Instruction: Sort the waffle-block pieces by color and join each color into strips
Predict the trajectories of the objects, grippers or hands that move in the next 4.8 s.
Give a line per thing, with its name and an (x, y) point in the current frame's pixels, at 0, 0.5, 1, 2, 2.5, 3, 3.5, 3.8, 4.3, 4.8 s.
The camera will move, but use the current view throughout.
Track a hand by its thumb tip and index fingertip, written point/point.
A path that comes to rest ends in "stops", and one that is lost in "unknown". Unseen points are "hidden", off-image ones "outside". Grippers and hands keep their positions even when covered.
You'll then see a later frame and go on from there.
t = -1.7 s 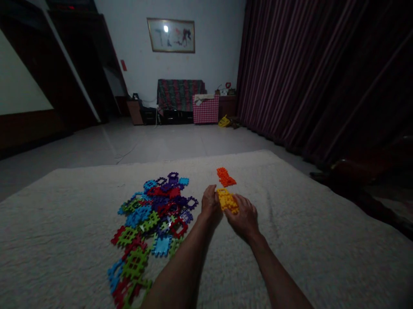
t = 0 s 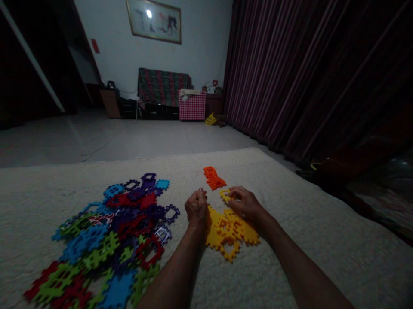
yellow lattice piece: hidden hidden hidden (233, 219) (246, 203) (243, 198) (226, 199) (226, 199) hidden hidden
solid yellow waffle piece: hidden hidden (211, 218) (211, 218) (211, 218) (211, 218) (211, 218) (211, 218) (211, 218) (206, 208)
left hand: (201, 188)/(207, 194) (199, 188)/(206, 194) (197, 195)/(198, 201) (199, 191)/(202, 187) (200, 190)/(202, 187) (199, 190)/(202, 187) (199, 190)/(202, 186) (196, 188)/(199, 185) (188, 185)/(190, 181) (187, 185)/(189, 180)
right hand: (230, 201)/(229, 199) (229, 201)/(228, 198) (234, 195)/(233, 197) (239, 224)/(231, 213) (252, 204)/(244, 199) (243, 203)/(236, 190) (235, 205)/(221, 193) (234, 206)/(221, 195) (209, 211)/(208, 198) (203, 211)/(203, 198)

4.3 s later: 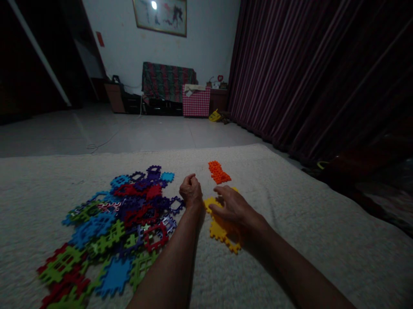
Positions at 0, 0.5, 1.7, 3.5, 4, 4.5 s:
solid yellow waffle piece: (212, 205) (213, 200) (230, 192) hidden hidden hidden
solid yellow waffle piece: hidden hidden (219, 208) (234, 186) stops
right hand: (214, 204)/(213, 192) (208, 204)/(208, 191) (227, 195)/(234, 181) (232, 187)/(235, 181) (230, 192)/(235, 181) (245, 193)/(243, 189)

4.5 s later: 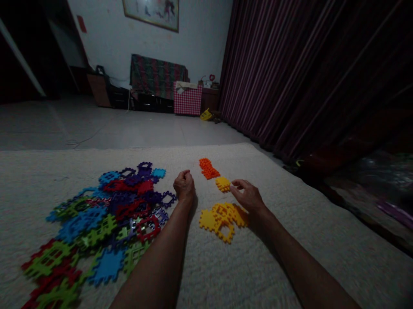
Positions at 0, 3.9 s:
right hand: (232, 187)/(231, 184) (227, 207)/(224, 201)

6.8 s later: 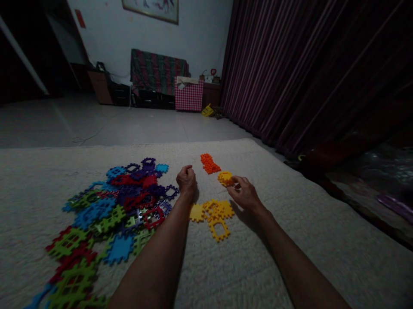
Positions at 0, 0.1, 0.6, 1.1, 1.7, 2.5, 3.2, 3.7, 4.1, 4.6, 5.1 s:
solid yellow waffle piece: (197, 213) (197, 213) (197, 212) (234, 197) (234, 197) (235, 190) (231, 184) stops
yellow lattice piece: hidden hidden hidden hidden hidden hidden hidden (217, 210) (217, 210) (216, 207) (239, 196)
left hand: (190, 170)/(192, 166) (190, 171)/(193, 167) (189, 182)/(188, 176) (194, 184)/(197, 178) stops
right hand: (229, 188)/(229, 179) (231, 197)/(227, 188) (196, 220)/(192, 211) (235, 201)/(233, 186) (229, 198)/(236, 188) (231, 192)/(238, 180) (226, 186)/(233, 174) (225, 186)/(233, 174) (226, 188)/(224, 181) (216, 202)/(213, 203) (241, 191)/(238, 188)

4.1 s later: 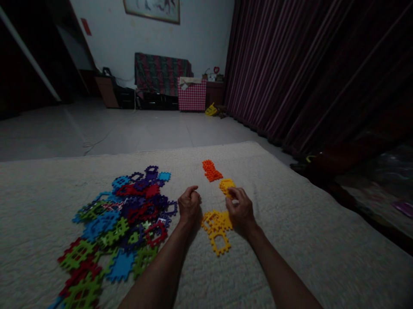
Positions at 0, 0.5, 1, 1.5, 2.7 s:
yellow lattice piece: (218, 220) (217, 216) (241, 205) (240, 200) hidden
left hand: (195, 194)/(199, 188) (195, 193)/(198, 188) (195, 193)/(198, 187) (195, 193)/(198, 188) (188, 190)/(189, 184)
right hand: (228, 198)/(226, 191) (218, 212)/(214, 213) (243, 200)/(240, 196) (236, 201)/(238, 197) (210, 216)/(209, 212)

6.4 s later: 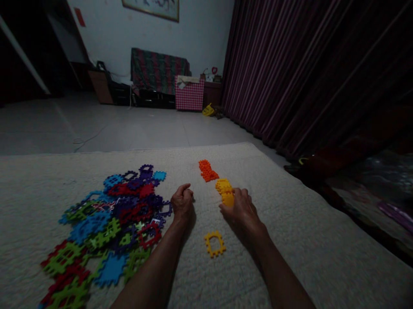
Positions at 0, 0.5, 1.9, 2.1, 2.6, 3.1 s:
yellow arch window piece: (215, 244) (211, 236) (227, 198) hidden hidden hidden
right hand: (223, 203)/(231, 192) (209, 245)/(214, 231) (223, 200)/(227, 194) (205, 209)/(205, 210) (203, 201)/(201, 205) (200, 198)/(198, 198)

